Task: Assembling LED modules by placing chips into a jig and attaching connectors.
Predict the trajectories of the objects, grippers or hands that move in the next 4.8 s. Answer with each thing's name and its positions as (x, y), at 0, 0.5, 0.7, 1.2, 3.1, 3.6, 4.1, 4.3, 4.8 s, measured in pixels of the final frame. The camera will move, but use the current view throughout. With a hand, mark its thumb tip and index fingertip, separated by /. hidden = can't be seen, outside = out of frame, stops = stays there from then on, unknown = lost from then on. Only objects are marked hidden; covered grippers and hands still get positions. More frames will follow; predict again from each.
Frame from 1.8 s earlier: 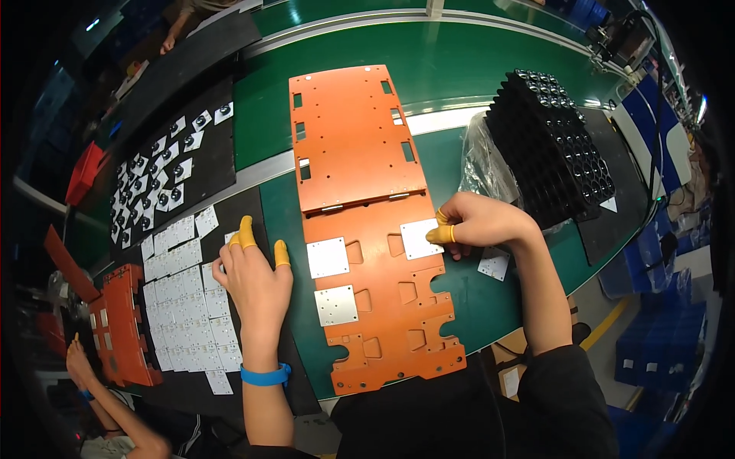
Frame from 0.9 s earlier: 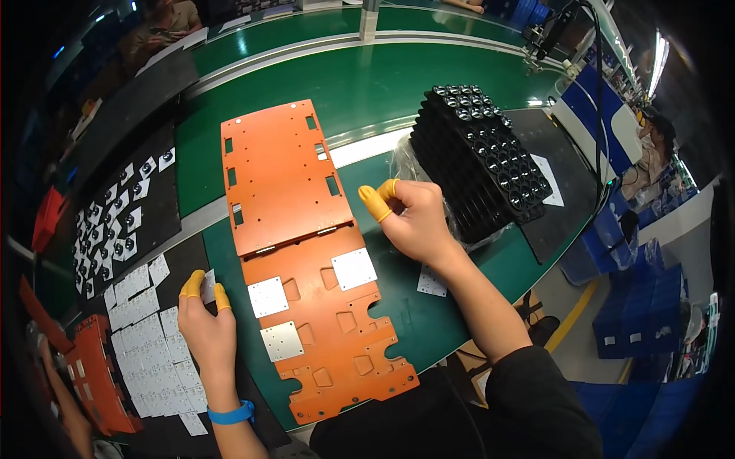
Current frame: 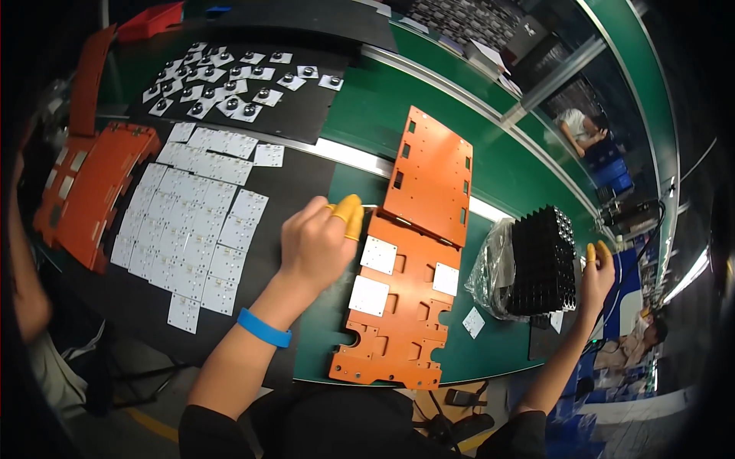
white LED circuit board with metal back: (363, 207) (361, 198) (377, 217) (395, 232) (415, 248) (422, 253) (424, 258) (424, 256) (419, 260)
small round black connector: hidden hidden hidden (473, 253) (427, 264) (424, 268) (424, 269) (422, 269) (415, 270)
left hand: (348, 218)/(345, 211) (358, 221)/(360, 208) (366, 224)/(375, 205) (383, 236)/(386, 218) (399, 265)/(412, 243) (412, 275)/(414, 248) (402, 280)/(416, 256) stops
right hand: (591, 248)/(595, 244) (576, 250)/(581, 246) (592, 250)/(598, 243) (470, 268)/(484, 242) (419, 279)/(437, 261) (416, 282)/(435, 265) (416, 281)/(436, 266) (414, 283)/(434, 268) (414, 283)/(428, 268)

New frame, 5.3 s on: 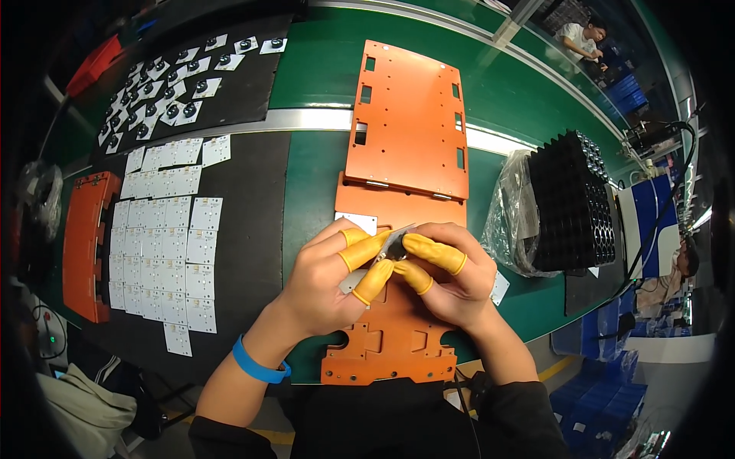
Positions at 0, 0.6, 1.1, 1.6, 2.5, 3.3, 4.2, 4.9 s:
white LED circuit board with metal back: (390, 242) (377, 255) (379, 254) (379, 247) (395, 249) (413, 242) (458, 291) (457, 291)
small round black connector: (397, 248) (385, 256) (388, 255) (386, 250) (400, 261) hidden hidden hidden
left hand: (385, 269)/(389, 245) (389, 274)/(381, 254) (387, 271)/(378, 255) (385, 263)/(377, 246) (390, 274)/(386, 251) (381, 268)/(393, 248) (314, 263)/(343, 253) (330, 254)/(350, 244)
right hand: (403, 265)/(408, 244) (390, 277)/(395, 250) (391, 276)/(399, 244) (408, 257)/(412, 235) (404, 260)/(405, 255) (424, 248)/(417, 230) (468, 295)/(470, 266) (460, 295)/(469, 265)

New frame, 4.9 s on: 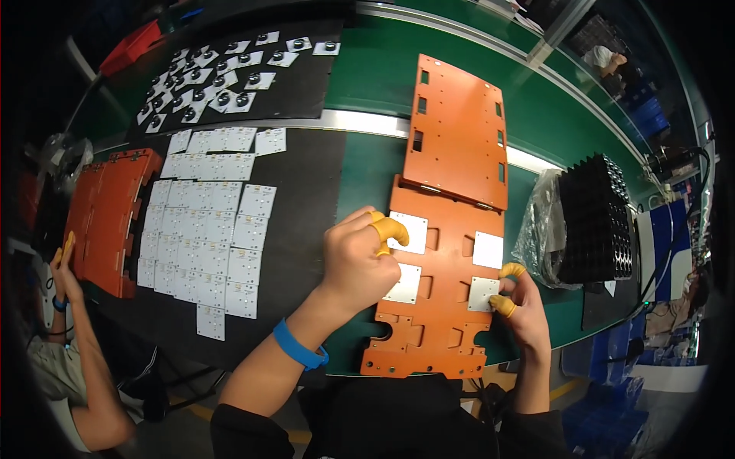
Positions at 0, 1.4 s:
left hand: (374, 250)/(395, 241) (421, 255)/(432, 209)
right hand: (486, 298)/(495, 271) (478, 268)/(487, 255)

